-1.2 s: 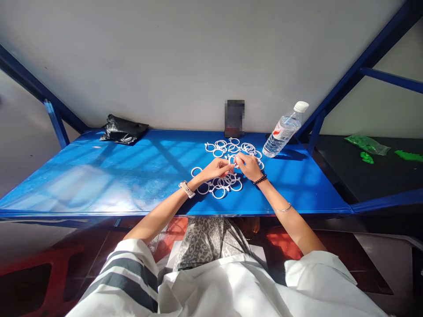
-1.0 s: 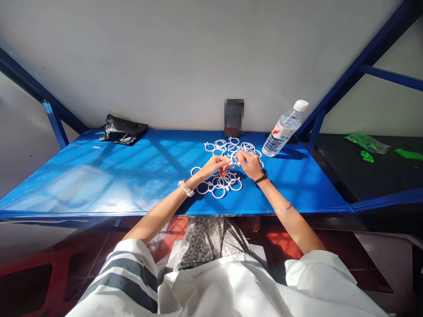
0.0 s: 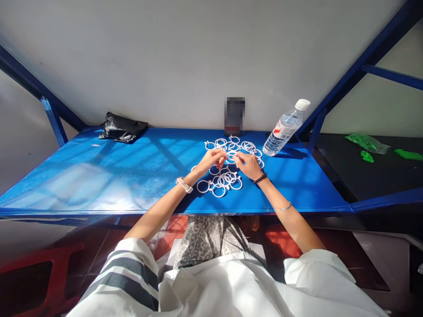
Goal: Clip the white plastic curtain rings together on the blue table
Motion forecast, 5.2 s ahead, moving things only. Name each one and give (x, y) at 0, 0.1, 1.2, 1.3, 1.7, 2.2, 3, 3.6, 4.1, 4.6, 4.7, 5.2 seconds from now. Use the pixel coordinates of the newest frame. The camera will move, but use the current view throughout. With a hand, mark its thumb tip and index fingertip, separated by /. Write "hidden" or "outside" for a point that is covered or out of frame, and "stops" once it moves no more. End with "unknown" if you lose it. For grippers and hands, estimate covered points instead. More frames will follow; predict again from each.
left hand: (229, 153)/(226, 161) (227, 152)/(223, 161) (230, 154)/(226, 158) (231, 155)/(226, 159) (233, 162)/(226, 162) (233, 157)/(229, 164) (230, 155)/(229, 165) (231, 155)/(228, 164) (233, 160)/(230, 165) (232, 159)/(228, 162) (232, 159)/(228, 163) (230, 153)/(230, 162)
right hand: (234, 156)/(235, 163) (233, 157)/(236, 167) (238, 151)/(232, 155) (238, 150)/(232, 154) (238, 150)/(233, 153) (237, 150)/(234, 152) (239, 150)/(235, 150) (237, 151)/(234, 148) (237, 153)/(234, 148) (242, 149)/(234, 148) (242, 149)/(234, 150) (237, 151)/(237, 154)

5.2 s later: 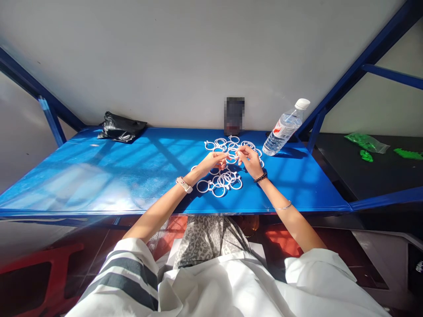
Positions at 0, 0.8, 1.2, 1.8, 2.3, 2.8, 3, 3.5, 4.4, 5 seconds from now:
right hand: (237, 151)/(237, 154) (237, 151)/(233, 149) (239, 154)/(232, 153) (235, 153)/(233, 151) (235, 152)/(232, 152) (233, 154)/(231, 155) (234, 154)/(230, 152) (234, 157)/(230, 152) (235, 152)/(236, 159) (235, 153)/(237, 163)

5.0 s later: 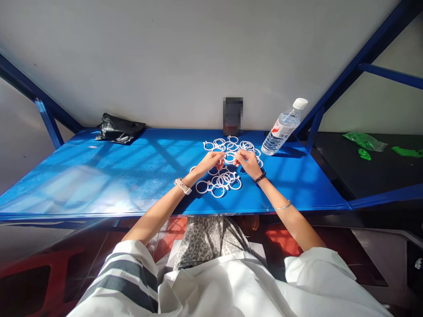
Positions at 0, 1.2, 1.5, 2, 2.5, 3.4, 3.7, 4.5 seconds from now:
left hand: (227, 153)/(222, 164) (226, 149)/(220, 163) (227, 150)/(222, 162) (229, 153)/(222, 162) (226, 154)/(221, 162) (229, 150)/(225, 160) (233, 158)/(227, 164) (232, 161)/(232, 168)
right hand: (234, 153)/(236, 163) (232, 156)/(233, 157) (232, 154)/(235, 160) (232, 154)/(236, 161) (234, 157)/(230, 154) (232, 155)/(232, 159) (233, 154)/(234, 158) (234, 151)/(231, 154)

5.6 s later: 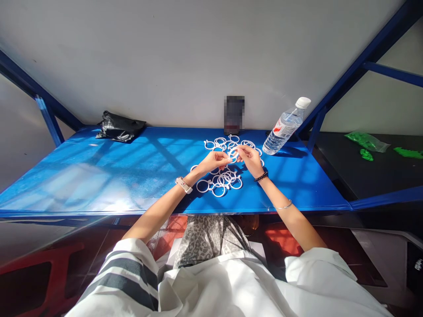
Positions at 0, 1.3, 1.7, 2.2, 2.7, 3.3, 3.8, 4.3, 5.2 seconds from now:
left hand: (234, 160)/(229, 164) (230, 154)/(227, 163) (232, 156)/(228, 166) (233, 158)/(233, 170) (233, 158)/(227, 172) stops
right hand: (237, 149)/(233, 150) (237, 149)/(235, 154) (236, 150)/(240, 159) (235, 151)/(239, 160) (235, 152)/(241, 164) (238, 150)/(237, 163) (240, 151)/(234, 156) stops

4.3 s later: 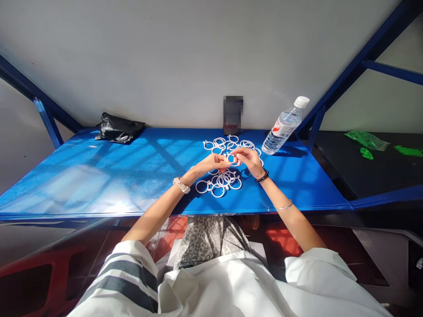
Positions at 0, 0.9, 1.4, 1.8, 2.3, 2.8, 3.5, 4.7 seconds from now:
left hand: (232, 164)/(227, 170) (233, 166)/(226, 170) (232, 163)/(229, 170) (232, 165)/(228, 171) (232, 165)/(226, 171) (232, 166)/(224, 173) (226, 149)/(229, 167) (231, 161)/(230, 168)

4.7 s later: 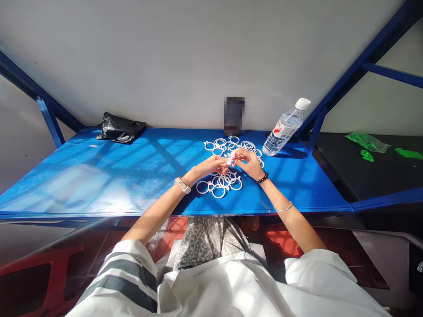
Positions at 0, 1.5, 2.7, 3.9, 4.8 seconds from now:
left hand: (232, 161)/(230, 169) (231, 159)/(227, 164) (232, 169)/(224, 174) (227, 155)/(227, 155) (230, 161)/(229, 163)
right hand: (232, 159)/(233, 160) (231, 160)/(232, 158) (231, 165)/(230, 165) (230, 161)/(229, 161) (224, 170)/(231, 165)

